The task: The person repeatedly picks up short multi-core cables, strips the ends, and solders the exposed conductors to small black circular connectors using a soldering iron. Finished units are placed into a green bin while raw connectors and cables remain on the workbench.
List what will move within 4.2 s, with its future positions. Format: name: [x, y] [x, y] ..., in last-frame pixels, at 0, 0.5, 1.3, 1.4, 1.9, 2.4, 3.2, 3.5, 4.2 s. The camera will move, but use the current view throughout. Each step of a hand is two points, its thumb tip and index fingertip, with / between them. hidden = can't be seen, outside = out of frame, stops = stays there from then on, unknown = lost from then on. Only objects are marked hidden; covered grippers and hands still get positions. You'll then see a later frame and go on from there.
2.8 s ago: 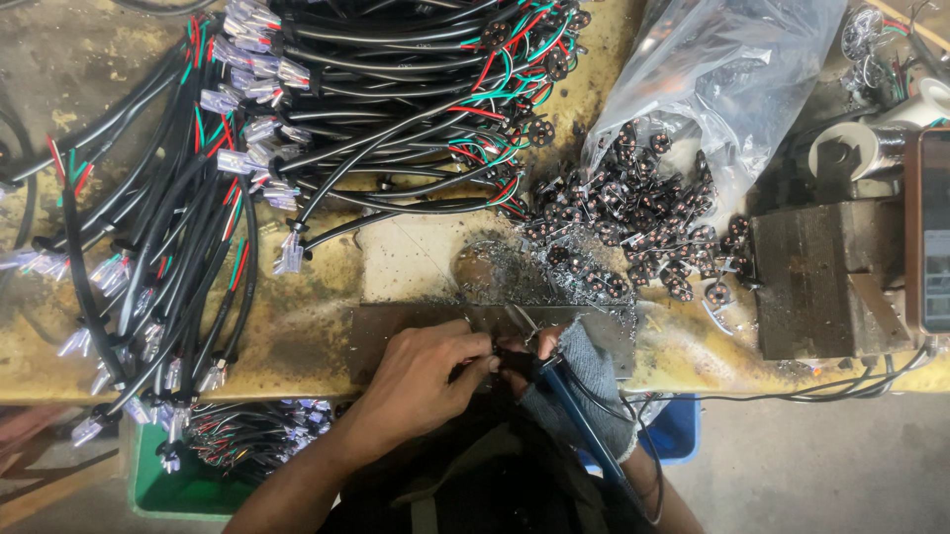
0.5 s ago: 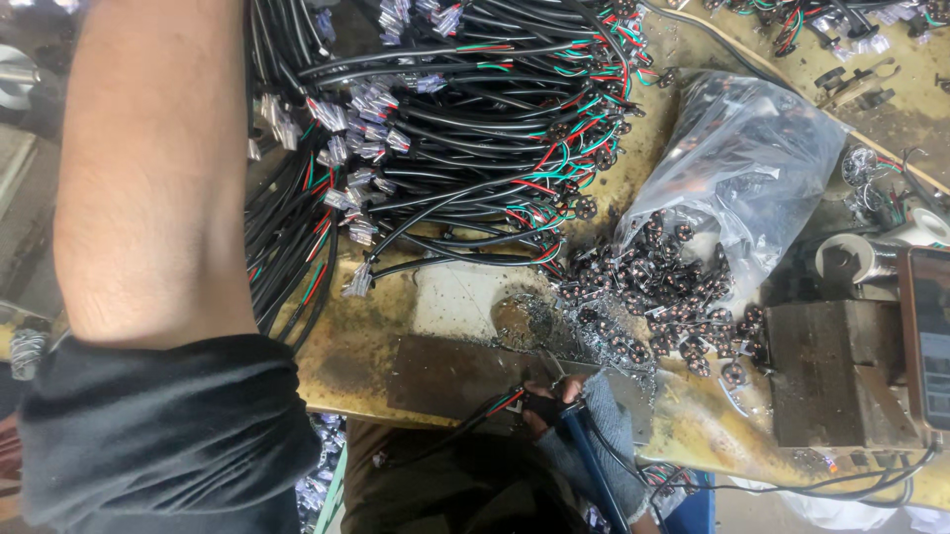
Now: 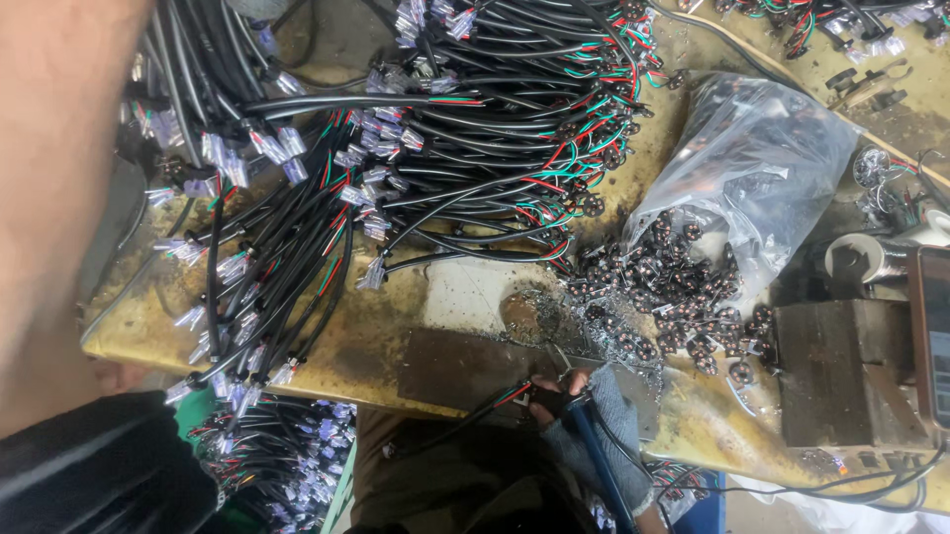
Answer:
bundle of black cables with bare wire ends: hidden [233, 224] [249, 216] [249, 216] [272, 240] [293, 243] stops
small handful of black cables: hidden hidden hidden hidden hidden [278, 172] [318, 194] [270, 156] [276, 139]

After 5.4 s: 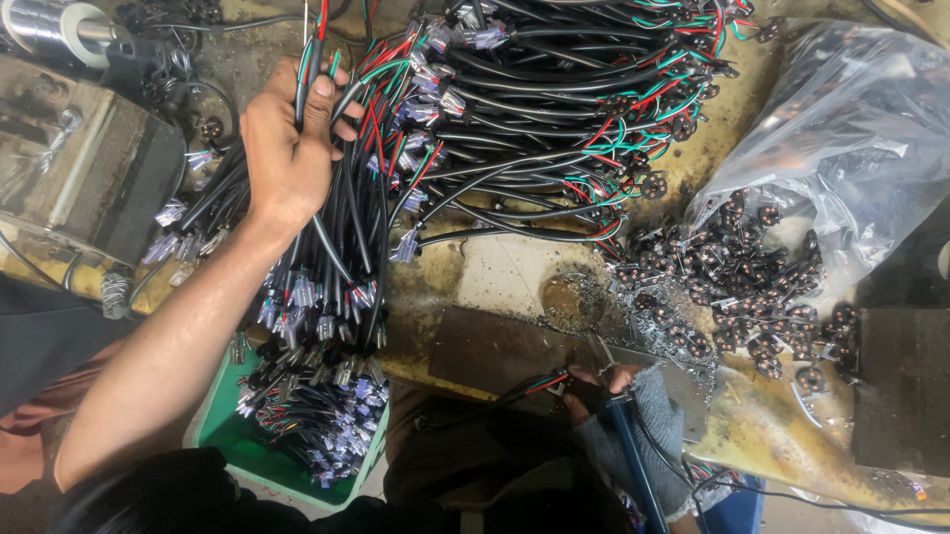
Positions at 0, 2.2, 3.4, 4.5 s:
blue soldering iron: [626, 439] [627, 439] [624, 432] [632, 460]
short black multi-core cable: [490, 406] [492, 404] [511, 390] [548, 384]
small handful of black cables: [307, 96] [274, 31] hidden hidden
left hand: [330, 71]/[343, 81] outside [510, 340]/[509, 297] [561, 377]/[556, 374]

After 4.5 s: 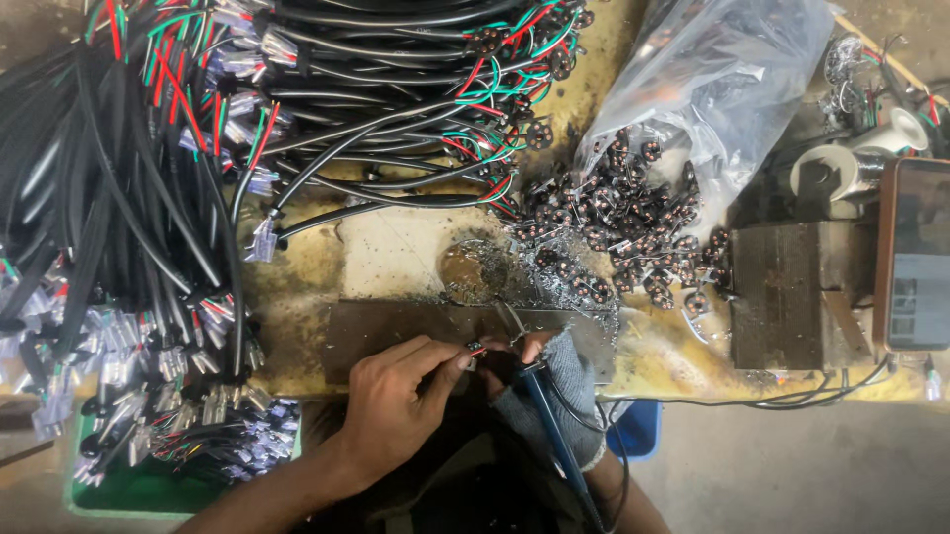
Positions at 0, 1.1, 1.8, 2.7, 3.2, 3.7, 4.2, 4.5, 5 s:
blue soldering iron: [548, 418] [539, 421] [534, 418] [582, 447] [546, 455] [585, 454] [556, 465] [560, 457] [563, 451]
right hand: [490, 383]/[521, 356] [484, 384]/[514, 364] [497, 371]/[508, 370] [528, 394]/[542, 383] [522, 403]/[526, 406] [531, 401]/[539, 401] [520, 408]/[522, 408] [528, 395]/[535, 395] [524, 393]/[532, 390]

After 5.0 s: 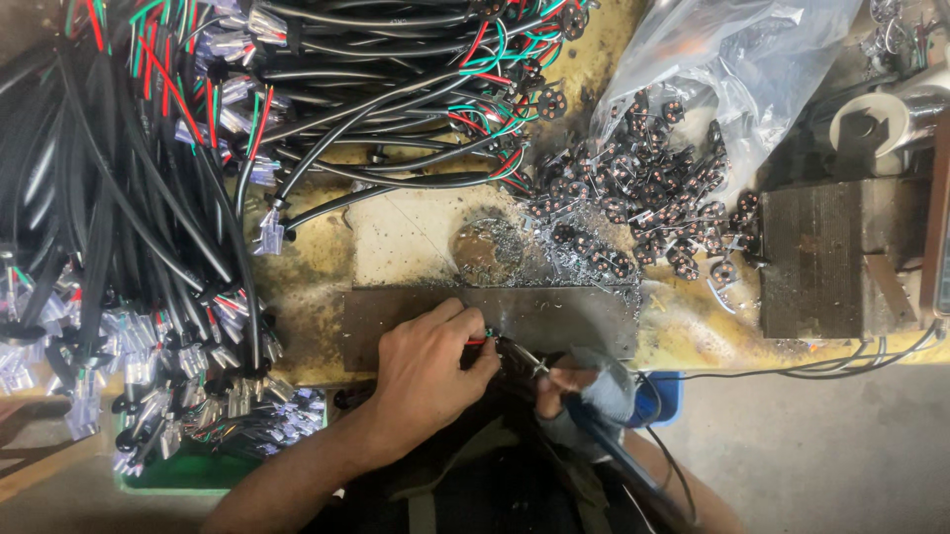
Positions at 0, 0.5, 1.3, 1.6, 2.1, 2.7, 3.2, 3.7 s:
blue soldering iron: [591, 426] [587, 430] [657, 363] [638, 301] [576, 375] [590, 375] [567, 373] [578, 368]
stack of black cables with soldered connectors: [386, 74] [386, 74] [386, 74] [386, 74] [386, 74] [386, 74] [386, 74] outside
left hand: [492, 346]/[472, 342] [493, 343]/[473, 341] [494, 343]/[472, 340] [490, 336]/[468, 336] [487, 340]/[466, 339] [498, 345]/[480, 340] [502, 345]/[478, 324] [438, 203]/outside
right hand: [549, 370]/[557, 367] [554, 377]/[563, 373] [617, 303]/[613, 307] [602, 258]/[632, 238] [574, 352]/[561, 305] [531, 338]/[571, 314] [512, 335]/[541, 315] [515, 329]/[553, 312]

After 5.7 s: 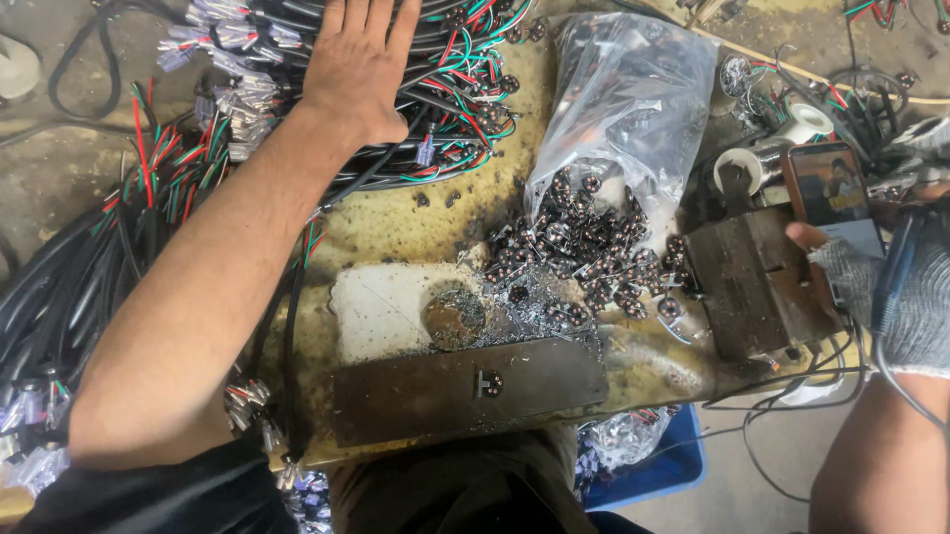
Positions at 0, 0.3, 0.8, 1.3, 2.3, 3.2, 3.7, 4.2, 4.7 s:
blue soldering iron: [895, 260] [892, 250] [894, 242] [908, 243] hidden [606, 418] [605, 420] [602, 416] [582, 438]
stack of black cables with soldered connectors: hidden hidden hidden [374, 60] [370, 125] stops
short black multi-core cable: hidden hidden hidden hidden hidden [487, 439] [449, 458] [483, 422] [468, 396]

